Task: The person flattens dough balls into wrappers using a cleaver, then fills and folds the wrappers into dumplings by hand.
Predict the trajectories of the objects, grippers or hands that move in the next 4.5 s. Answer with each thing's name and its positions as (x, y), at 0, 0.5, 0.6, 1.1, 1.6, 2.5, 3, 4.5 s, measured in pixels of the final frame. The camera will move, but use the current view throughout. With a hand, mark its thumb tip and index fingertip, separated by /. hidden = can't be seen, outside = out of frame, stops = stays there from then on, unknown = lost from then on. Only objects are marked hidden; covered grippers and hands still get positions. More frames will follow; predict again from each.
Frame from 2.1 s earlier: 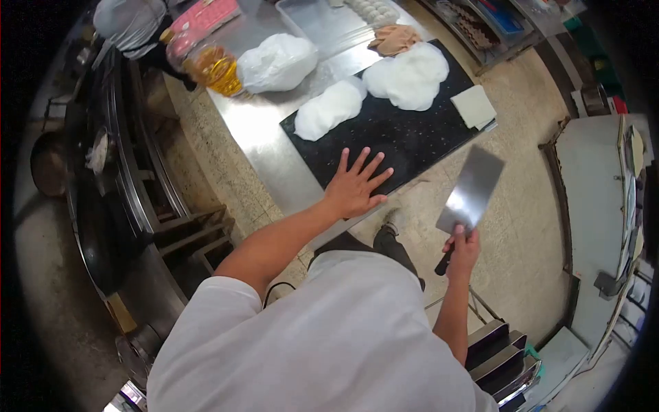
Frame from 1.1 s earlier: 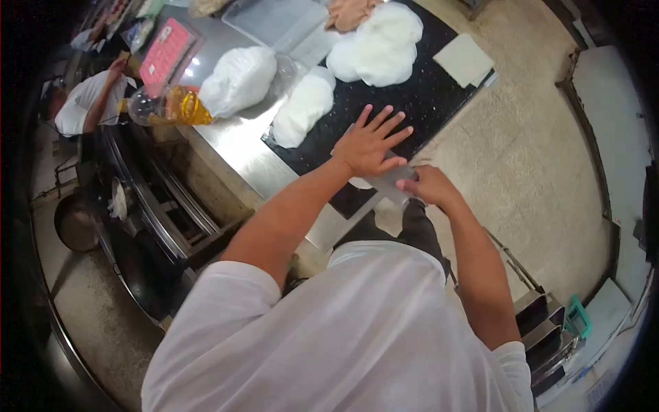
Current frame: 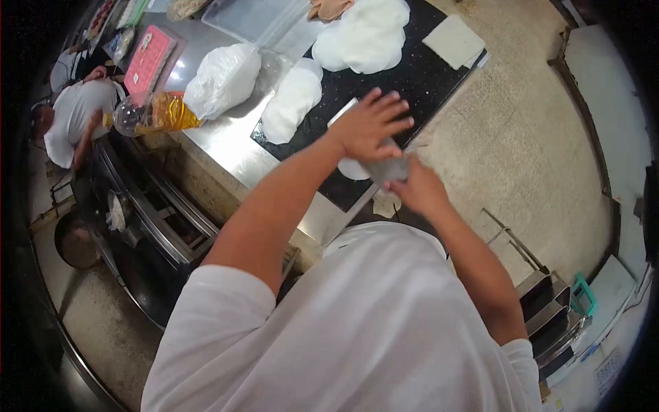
steel cleaver with black handle: (384, 169) (385, 174) (386, 195) (391, 193) (395, 188) (415, 148) (420, 160) (368, 128)
round white dough wrapper: (354, 169) (354, 169) (354, 169) (354, 169) (354, 169) (354, 169) (363, 156) (280, 139)
left hand: (396, 154)/(408, 122) (401, 159)/(412, 130) (402, 196)/(415, 169) (410, 200)/(425, 174) (412, 190)/(426, 161) (433, 124)/(437, 83) (372, 154)/(366, 145) (262, 138)/(253, 134)
right hand: (390, 187)/(410, 166) (391, 195)/(412, 172) (391, 219)/(412, 194) (398, 219)/(418, 200) (400, 214)/(419, 189) (415, 171)/(437, 158) (429, 200)/(440, 191) (401, 98)/(380, 90)

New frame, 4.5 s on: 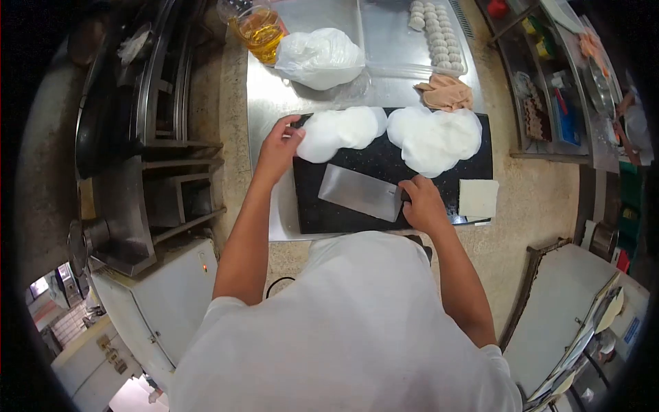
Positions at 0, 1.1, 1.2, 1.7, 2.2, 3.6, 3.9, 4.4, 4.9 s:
steel cleaver with black handle: (371, 196) (385, 205) stops
left hand: (304, 133)/(299, 121) (470, 135)/(466, 121) (471, 135)/(468, 122) (458, 122)/(454, 118) (459, 135)/(454, 120) (451, 134)/(451, 121) (450, 134)/(448, 124) (451, 134)/(448, 126) (443, 145)/(442, 132)
right hand: (411, 202)/(404, 184) (469, 201)/(470, 196) (471, 200)/(472, 196) (472, 195)/(472, 191) (470, 191)/(470, 189) (470, 136)/(470, 128) (469, 135)/(470, 125) (470, 134)/(466, 116) (465, 138)/(457, 128)

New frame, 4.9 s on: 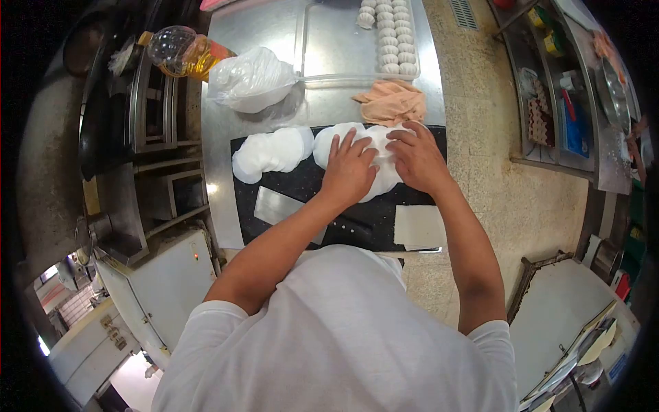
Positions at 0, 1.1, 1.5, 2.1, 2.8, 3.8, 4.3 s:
bunch of white dough wrappers: (383, 160) (398, 186) (421, 154) (447, 138) (439, 150) stops
left hand: (373, 167)/(373, 152) (401, 174)/(401, 171) (435, 131)/(418, 122) (461, 94)/(454, 114) (399, 152)/(396, 145) (408, 207)/(410, 172) (408, 190)/(402, 155)
right hand: (401, 159)/(391, 147) (410, 201)/(418, 165) (430, 159)/(443, 138) (448, 149)/(450, 138) (446, 157)/(450, 146) stops

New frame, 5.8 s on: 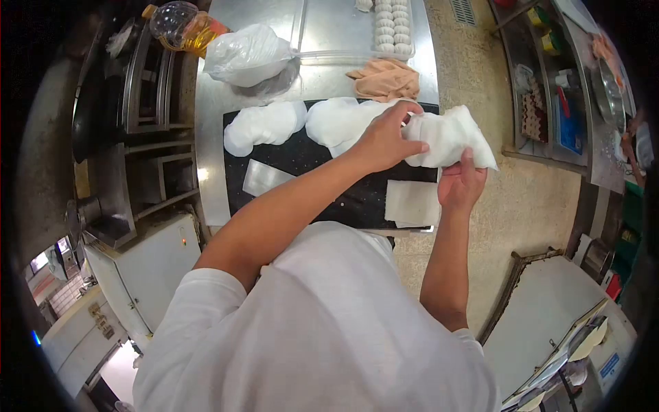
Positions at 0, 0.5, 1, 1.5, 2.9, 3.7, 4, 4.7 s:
bunch of white dough wrappers: (450, 139) (408, 163) (345, 195) (287, 9) hidden hidden hidden outside
round white dough wrapper: hidden (362, 159) (275, 154) (268, 173) (277, 184) (397, 225) (442, 246) (483, 175)
left hand: (423, 145)/(417, 114) (344, 153)/(376, 140) (278, 151)/(279, 128) (267, 168)/(268, 153) (254, 179)/(264, 156) (373, 228)/(389, 205) (436, 244)/(443, 229) (473, 188)/(468, 173)
right hand: (469, 148)/(470, 133) (420, 155)/(419, 138) (366, 209)/(373, 200) outside (299, 148)/(294, 147) (404, 227)/(406, 214) (455, 239)/(452, 225) (493, 177)/(484, 161)

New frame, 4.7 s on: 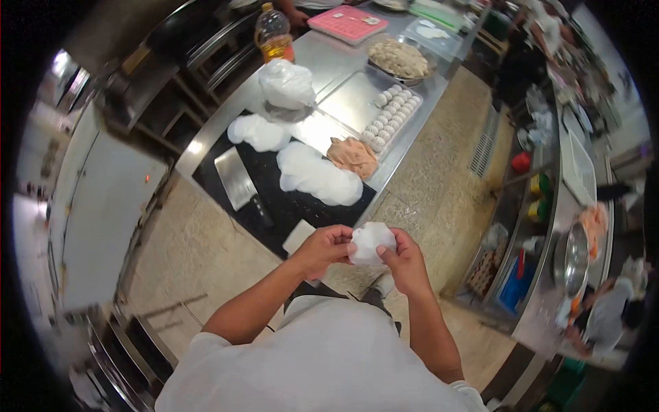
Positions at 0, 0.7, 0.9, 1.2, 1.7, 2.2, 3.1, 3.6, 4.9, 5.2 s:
round white dough wrapper: (372, 243) (462, 250) (463, 228) (452, 186) (409, 131) (406, 101) (370, 85) (391, 86) (396, 88) (396, 90)
thin metal filling spatula: hidden hidden hidden hidden (392, 79) (392, 79) (410, 76) (421, 57) (420, 79) (416, 89)
left hand: (357, 247)/(361, 238) (447, 245)/(447, 248) (444, 225)/(446, 226) (421, 175)/(424, 179) (365, 153)/(371, 155) (375, 111)/(389, 97) (369, 81)/(363, 78) (397, 86)/(387, 88) (385, 77)/(394, 80) (379, 80)/(393, 81)
right hand: (378, 246)/(378, 232) (467, 247)/(466, 234) (471, 223)/(469, 212) (455, 179)/(452, 168) (405, 130)/(398, 122) (415, 94)/(398, 85) (418, 86)/(418, 84) (444, 53)/(441, 55) (440, 76)/(431, 73) (440, 83)/(432, 80)

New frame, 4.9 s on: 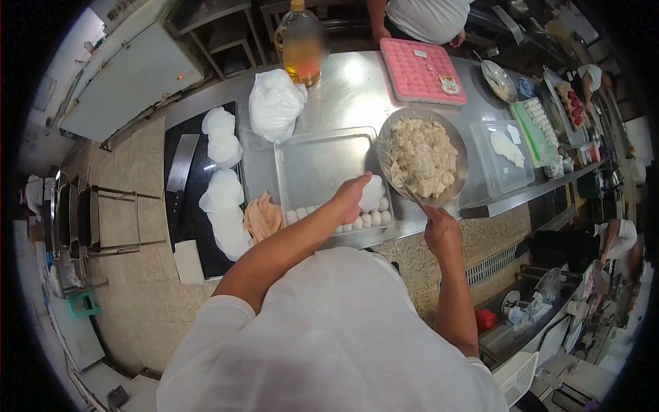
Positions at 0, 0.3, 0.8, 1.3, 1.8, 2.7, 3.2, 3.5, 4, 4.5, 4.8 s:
round white dough wrapper: (371, 193) (371, 194) (363, 183) (372, 188) (362, 192) (360, 186) (358, 184) (359, 184) (356, 183) (340, 188) (329, 218)
thin metal filling spatula: (416, 201) (395, 209) (417, 185) (403, 206) (387, 204) (385, 201) (405, 199) (389, 205) (431, 198) (445, 218) (445, 218)
dollop of beige dumpling filling: hidden (369, 195) (365, 185) (372, 188) (360, 193) (359, 188) (359, 185) (357, 186) (358, 185) (353, 191) (336, 224)
left hand: (368, 173)/(381, 181) (360, 169)/(379, 180) (352, 160)/(370, 169) (360, 163)/(379, 175) (348, 164)/(372, 176) (339, 155)/(371, 170) (338, 151)/(371, 166) (340, 157)/(368, 169) (336, 164)/(362, 165) (309, 216)/(347, 174) (350, 265)/(347, 200)
right hand: (434, 220)/(428, 208) (421, 230)/(415, 219) (440, 208)/(435, 200) (421, 228)/(417, 216) (419, 226)/(413, 215) (409, 220)/(410, 218) (422, 219)/(423, 212) (413, 223)/(412, 213) (439, 209)/(441, 210) (367, 196)/(382, 184) (357, 245)/(370, 214)

